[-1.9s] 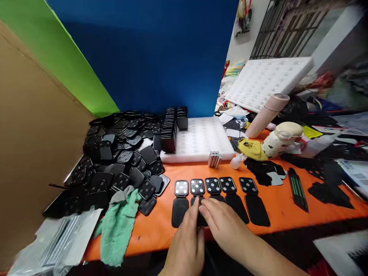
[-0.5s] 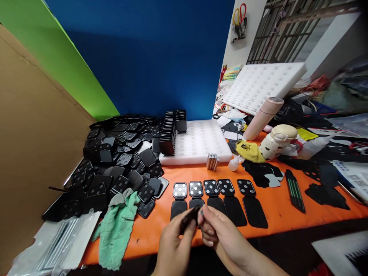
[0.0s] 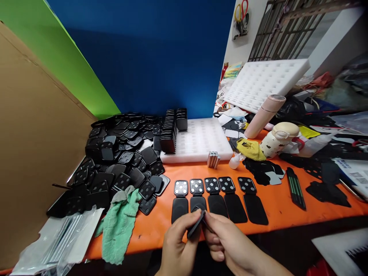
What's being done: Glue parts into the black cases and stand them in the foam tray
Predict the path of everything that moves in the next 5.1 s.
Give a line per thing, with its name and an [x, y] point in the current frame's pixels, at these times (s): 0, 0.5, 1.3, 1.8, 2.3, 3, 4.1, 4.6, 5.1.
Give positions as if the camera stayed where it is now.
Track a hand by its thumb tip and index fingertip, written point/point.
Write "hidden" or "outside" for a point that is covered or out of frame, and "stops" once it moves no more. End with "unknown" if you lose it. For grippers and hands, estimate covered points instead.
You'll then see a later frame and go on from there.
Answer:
black hinged case: [196, 225] [207, 226] [283, 210] [265, 203] [260, 200] [254, 193] [257, 201] stops
black hinged case: [181, 201] [181, 201] [181, 201] [181, 201] [181, 201] [181, 201] [172, 205] [177, 200] [176, 206]
black hinged case: [198, 199] [198, 199] [198, 199] [198, 199] [195, 197] [194, 197] [189, 208] [192, 202] [189, 204]
black hinged case: [215, 198] [215, 198] [215, 198] [215, 198] [207, 195] [204, 189] [205, 205] [205, 201] [204, 202]
black hinged case: [232, 200] [232, 200] [227, 186] [224, 185] [220, 186] [220, 183] [220, 188] [219, 186] [222, 195]
black hinged case: [253, 202] [253, 202] [245, 191] [242, 189] [238, 189] [238, 190] [240, 199] stops
silver magnet stick: [204, 214] [235, 224] hidden hidden hidden hidden hidden hidden [212, 203]
left hand: [197, 228]/[203, 218] [205, 224]/[207, 220] [270, 223]/[264, 199] [266, 220]/[257, 194] [260, 219]/[253, 192] [240, 211]/[241, 193] [186, 209]/[189, 195] [191, 204]/[194, 192] [161, 196]/[155, 180]
right hand: [203, 209]/[205, 227] [227, 206]/[227, 222] [293, 208]/[289, 215] [273, 198]/[272, 205] [268, 195]/[266, 201] [253, 195]/[251, 193] [207, 198]/[206, 198] [207, 194]/[206, 193] [210, 206]/[206, 203]

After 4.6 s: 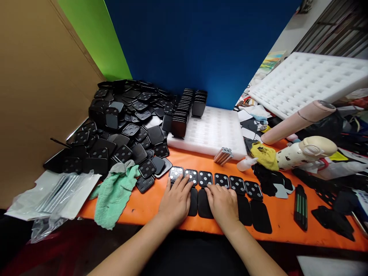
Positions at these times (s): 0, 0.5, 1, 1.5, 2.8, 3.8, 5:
black hinged case: hidden hidden hidden hidden [118, 158] [201, 204] [198, 209]
black hinged case: [205, 195] [216, 195] stops
black hinged case: [222, 184] [225, 196] stops
silver magnet stick: hidden [213, 201] [211, 207] [204, 210] [208, 207] hidden hidden
left hand: [189, 194]/[195, 183] [160, 178]/[157, 161] [150, 166]/[149, 156] [153, 162]/[158, 152] [107, 153]/[115, 149] [196, 220]/[199, 188] [192, 230]/[196, 193]
right hand: [208, 189]/[207, 187] [211, 203]/[206, 198] [208, 210]/[203, 204] [202, 212]/[197, 207] [207, 210]/[202, 207] [198, 201]/[198, 199] [202, 195]/[203, 208]

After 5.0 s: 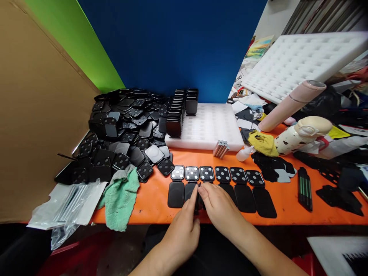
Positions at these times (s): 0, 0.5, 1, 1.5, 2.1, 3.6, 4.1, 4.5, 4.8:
black hinged case: [199, 201] [193, 210] [193, 208] [180, 197] [197, 216] [194, 201] [152, 196] [156, 199] [159, 191]
silver magnet stick: hidden hidden hidden [199, 199] hidden [219, 208] [223, 190] [219, 190] [227, 184]
left hand: [196, 221]/[196, 187] [198, 214]/[198, 191] [185, 215]/[198, 198] [182, 188]/[184, 185] [197, 224]/[210, 218] [193, 194]/[192, 187] [158, 183]/[149, 171] [160, 183]/[159, 169] [160, 175]/[160, 168]
right hand: [200, 188]/[203, 200] [193, 194]/[199, 208] [199, 192]/[195, 209] [198, 192]/[191, 201] [201, 198]/[200, 208] [214, 195]/[218, 212] [225, 189]/[217, 193] [219, 191]/[212, 196] [227, 184]/[221, 187]

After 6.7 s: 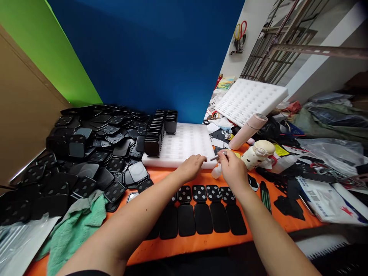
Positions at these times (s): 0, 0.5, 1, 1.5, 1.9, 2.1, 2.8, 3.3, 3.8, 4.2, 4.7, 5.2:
small white glue bottle: [217, 172] [217, 172] [217, 172] [217, 172] [217, 172] [217, 172] [247, 187] [246, 187] [246, 187] [246, 187] [248, 188] [248, 190]
left hand: [200, 166]/[206, 162] [199, 166]/[205, 161] [200, 166]/[205, 162] [199, 166]/[204, 163] [200, 165]/[205, 154] [200, 187]/[204, 180] [234, 256]/[237, 228] [233, 254]/[238, 229] [232, 252]/[237, 230] unknown
right hand: [220, 153]/[218, 154] [219, 141]/[221, 144] [219, 146]/[218, 148] [215, 149]/[215, 151] [227, 152]/[226, 151] [232, 168]/[225, 169] [242, 179]/[242, 183] [243, 179]/[238, 183] [242, 180]/[238, 184] [243, 180]/[238, 183] [245, 181]/[242, 184] [244, 183]/[241, 187]

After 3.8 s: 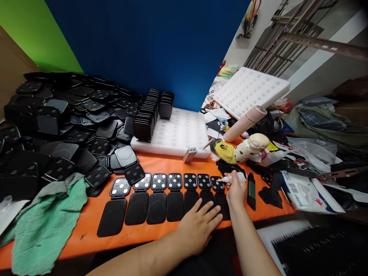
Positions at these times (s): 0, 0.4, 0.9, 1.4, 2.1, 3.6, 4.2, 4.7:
small white glue bottle: [236, 178] [236, 178] [238, 179] [238, 181] [222, 176] [208, 173] [193, 173] [187, 170]
right hand: [234, 171]/[229, 174] [234, 171]/[229, 174] [236, 172]/[232, 175] [235, 174]/[231, 178] [217, 170]/[214, 173] [203, 167]/[200, 171] [190, 168]/[188, 171] [184, 165]/[183, 168]

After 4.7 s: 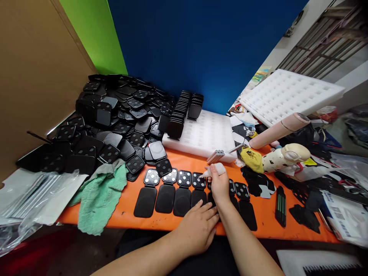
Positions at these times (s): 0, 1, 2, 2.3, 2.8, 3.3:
small white glue bottle: [214, 170] [198, 172] [201, 166] [198, 167] [182, 164] [182, 168]
left hand: [218, 231]/[222, 218] [184, 217]/[191, 210] [164, 177]/[165, 166] [164, 173]/[169, 164] [162, 207]/[171, 199] [162, 207]/[170, 199]
right hand: [212, 165]/[209, 168] [193, 168]/[193, 171] [199, 159]/[197, 163] [195, 160]/[193, 164] [176, 160]/[176, 163] [177, 163]/[178, 168]

